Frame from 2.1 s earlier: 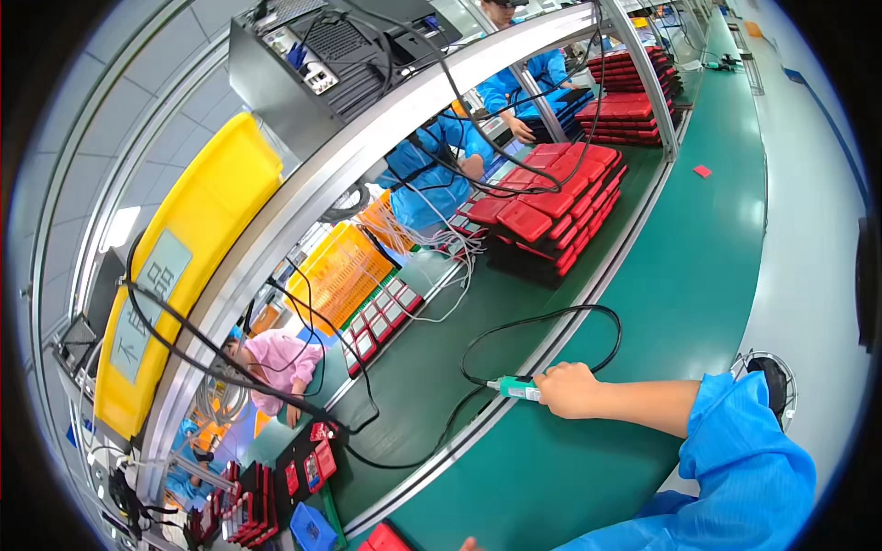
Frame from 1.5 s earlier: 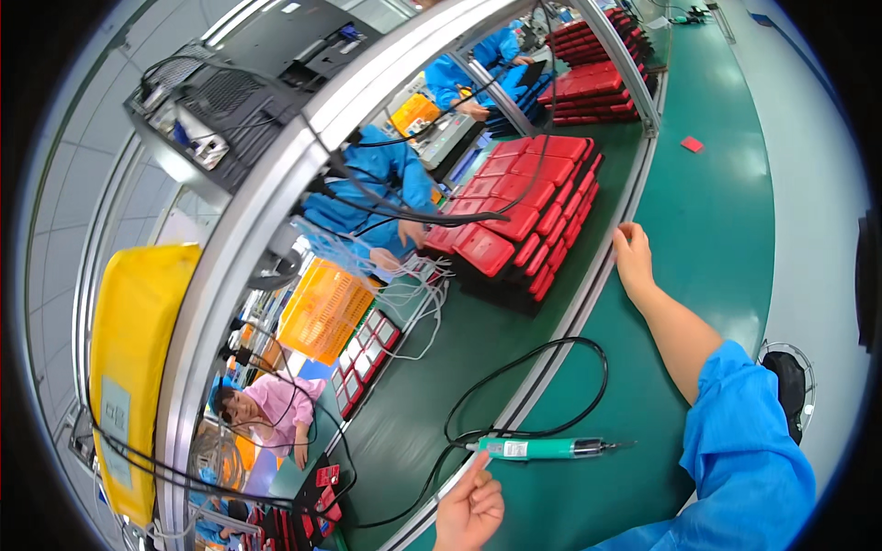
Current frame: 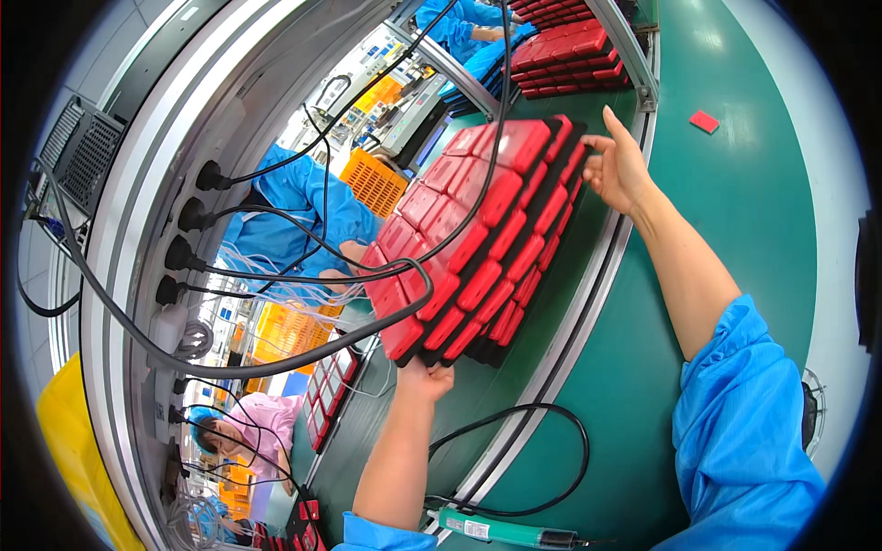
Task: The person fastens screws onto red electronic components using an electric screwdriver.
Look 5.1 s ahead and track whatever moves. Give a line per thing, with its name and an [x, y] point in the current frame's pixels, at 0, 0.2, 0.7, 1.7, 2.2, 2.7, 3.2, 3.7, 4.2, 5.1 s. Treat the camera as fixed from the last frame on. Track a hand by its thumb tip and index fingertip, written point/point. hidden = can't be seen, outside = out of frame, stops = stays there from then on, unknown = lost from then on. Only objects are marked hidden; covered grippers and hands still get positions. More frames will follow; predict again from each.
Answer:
green electric screwdriver: [507, 533] [507, 533] [507, 533] [507, 533] [507, 533] [507, 533] [500, 512] [475, 548] outside outside
stack of black trays with red devices: [469, 231] [480, 249] [482, 269] outside outside outside stops
left hand: [416, 326]/[425, 340] [405, 339]/[413, 345] [403, 355]/[424, 342] outside outside outside outside outside outside outside
right hand: [608, 111]/[574, 141] [602, 132]/[575, 177] [624, 195]/[596, 204] [623, 495]/[574, 450] outside outside [542, 516]/[511, 485] outside/[497, 537] outside outside

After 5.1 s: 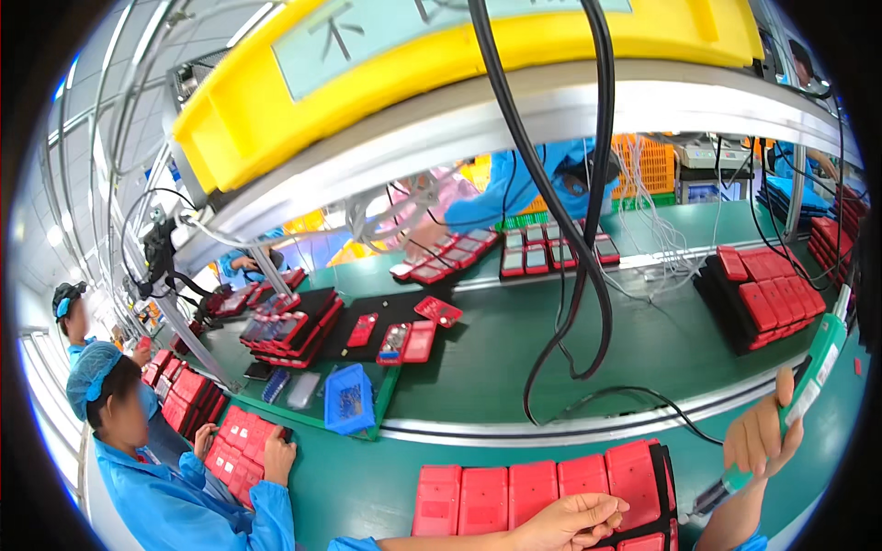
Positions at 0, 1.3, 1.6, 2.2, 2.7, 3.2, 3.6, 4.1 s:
green electric screwdriver: [786, 416] [737, 485] [758, 475] [736, 462] [731, 451] [750, 439] [743, 507] [740, 510]
left hand: [613, 499]/[624, 507] [606, 503]/[614, 530] [603, 502]/[625, 507] [611, 527]/[624, 544] [611, 519]/[612, 538] [615, 525]/[598, 534] [613, 540]/[584, 528] [613, 541]/[584, 529]
right hand: [797, 413]/[786, 394] [763, 486]/[775, 457] [783, 482]/[801, 439] [707, 476]/[738, 437] [687, 456]/[719, 427] [686, 449]/[704, 431] [742, 512]/[769, 464] [738, 513]/[763, 467]

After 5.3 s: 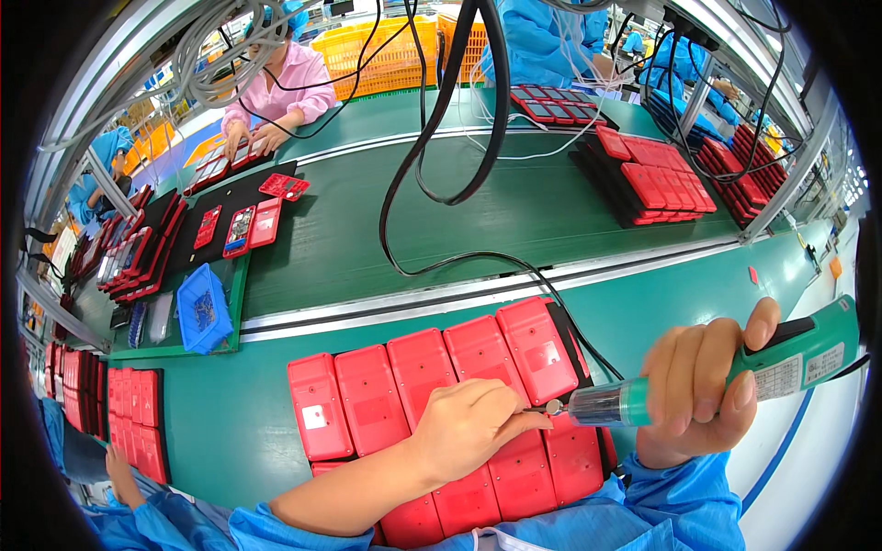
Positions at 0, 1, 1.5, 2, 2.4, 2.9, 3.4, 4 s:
green electric screwdriver: [724, 377] [713, 385] [641, 355] [622, 337] [629, 327] [630, 446] [602, 478] [647, 443]
left hand: [540, 427]/[515, 413] [529, 407]/[512, 399] [397, 381]/[416, 370] [427, 388]/[447, 388] [444, 391]/[461, 393] [434, 376]/[450, 400] [439, 373]/[448, 403] [355, 355]/[376, 355]
right hand: [756, 381]/[760, 317] [724, 401]/[734, 333] [587, 365]/[619, 317] [541, 351]/[573, 323] [573, 341]/[584, 342] [596, 473]/[660, 404] [579, 522]/[628, 447] [672, 470]/[683, 392]

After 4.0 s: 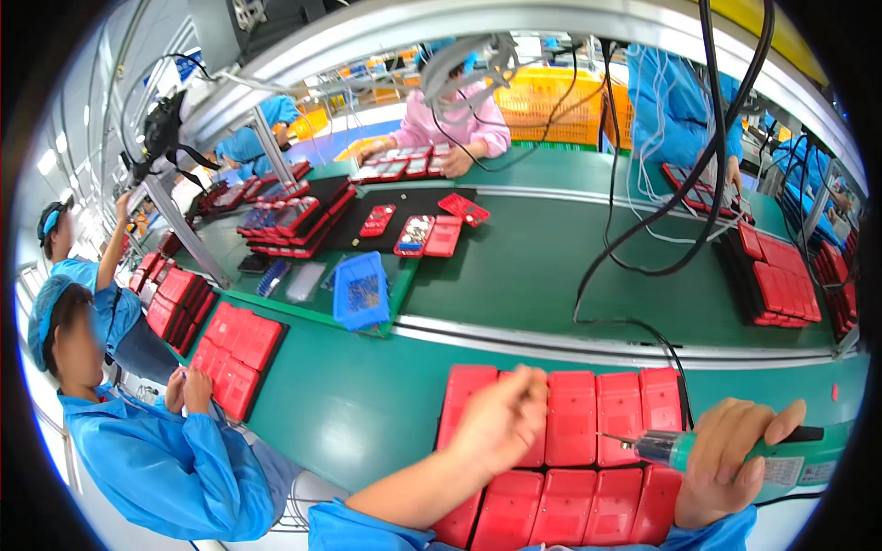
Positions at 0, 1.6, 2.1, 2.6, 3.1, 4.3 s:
green electric screwdriver: [744, 456] [656, 416] [682, 404] [701, 425] [715, 450] [699, 451]
left hand: [524, 370]/[541, 375] [371, 382]/[389, 380] [409, 387]/[425, 377] [469, 389]/[489, 408] [548, 413]/[555, 433] [550, 422]/[584, 441]
right hand: [757, 470]/[769, 427] [601, 421]/[629, 398] [644, 405]/[672, 371] [676, 428]/[698, 389] [718, 474]/[745, 415] [714, 476]/[733, 428]

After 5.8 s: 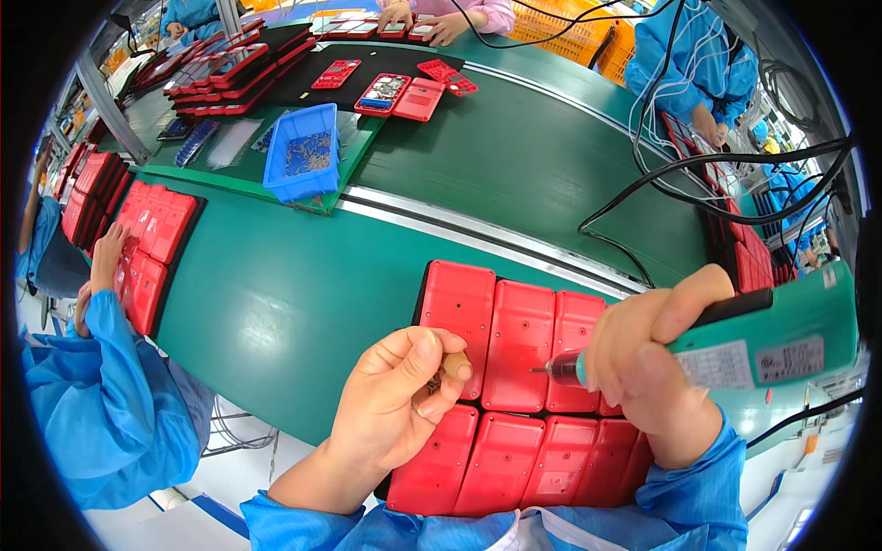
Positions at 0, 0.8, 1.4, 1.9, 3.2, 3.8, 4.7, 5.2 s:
green electric screwdriver: [710, 350] [780, 420] [763, 415] [761, 413] [716, 355] [625, 343] [682, 226] [809, 425]
handful of small screws: [434, 382] hidden hidden hidden [354, 352] [372, 379] hidden hidden
left hand: [418, 329]/[449, 342] [531, 416]/[508, 412] [529, 422]/[518, 411] [526, 425]/[508, 414] [346, 307]/[385, 302] [357, 334]/[382, 354] [366, 384]/[385, 395] [449, 428]/[471, 438]
right hand: [652, 355]/[678, 315] [790, 424]/[793, 361] [773, 418]/[779, 354] [781, 414]/[782, 357] [678, 363]/[706, 288] [520, 351]/[577, 277] [601, 311]/[607, 227] [794, 489]/[811, 428]

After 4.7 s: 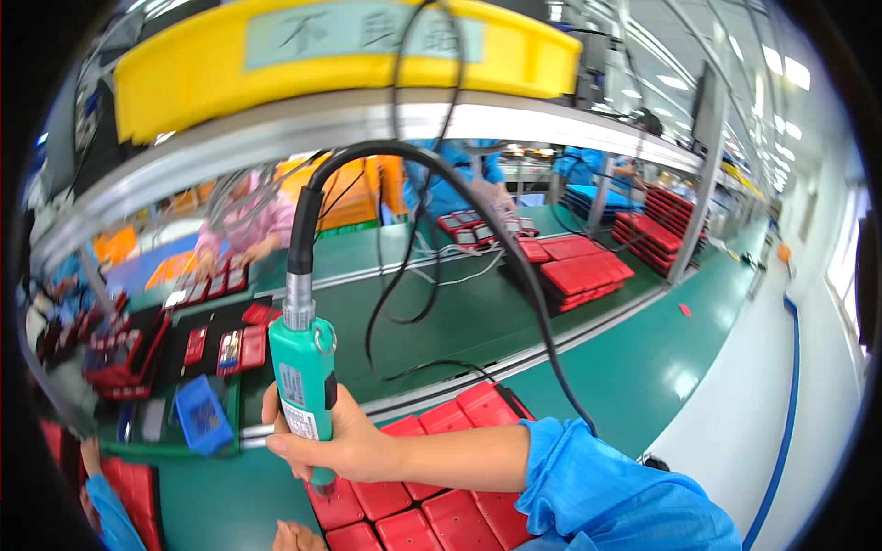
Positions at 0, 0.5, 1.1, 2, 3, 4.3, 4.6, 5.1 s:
green electric screwdriver: [306, 393] [461, 416] [622, 439] [673, 458] [644, 458] [709, 447] [671, 462] [663, 466]
handful of small screws: hidden hidden hidden hidden [563, 542] hidden [510, 528] hidden
left hand: [285, 527]/[299, 530] [330, 530]/[347, 532] [431, 536]/[451, 546] [552, 531]/[571, 535] [548, 516]/[582, 517] [516, 503]/[535, 508] [495, 497]/[517, 506] [495, 510]/[516, 516]
right hand: [276, 445]/[272, 417] [401, 470]/[395, 433] [573, 493]/[577, 458] [673, 477]/[678, 445] [627, 478]/[638, 453] [701, 465]/[704, 434] [692, 466]/[692, 431] [684, 466]/[678, 435]

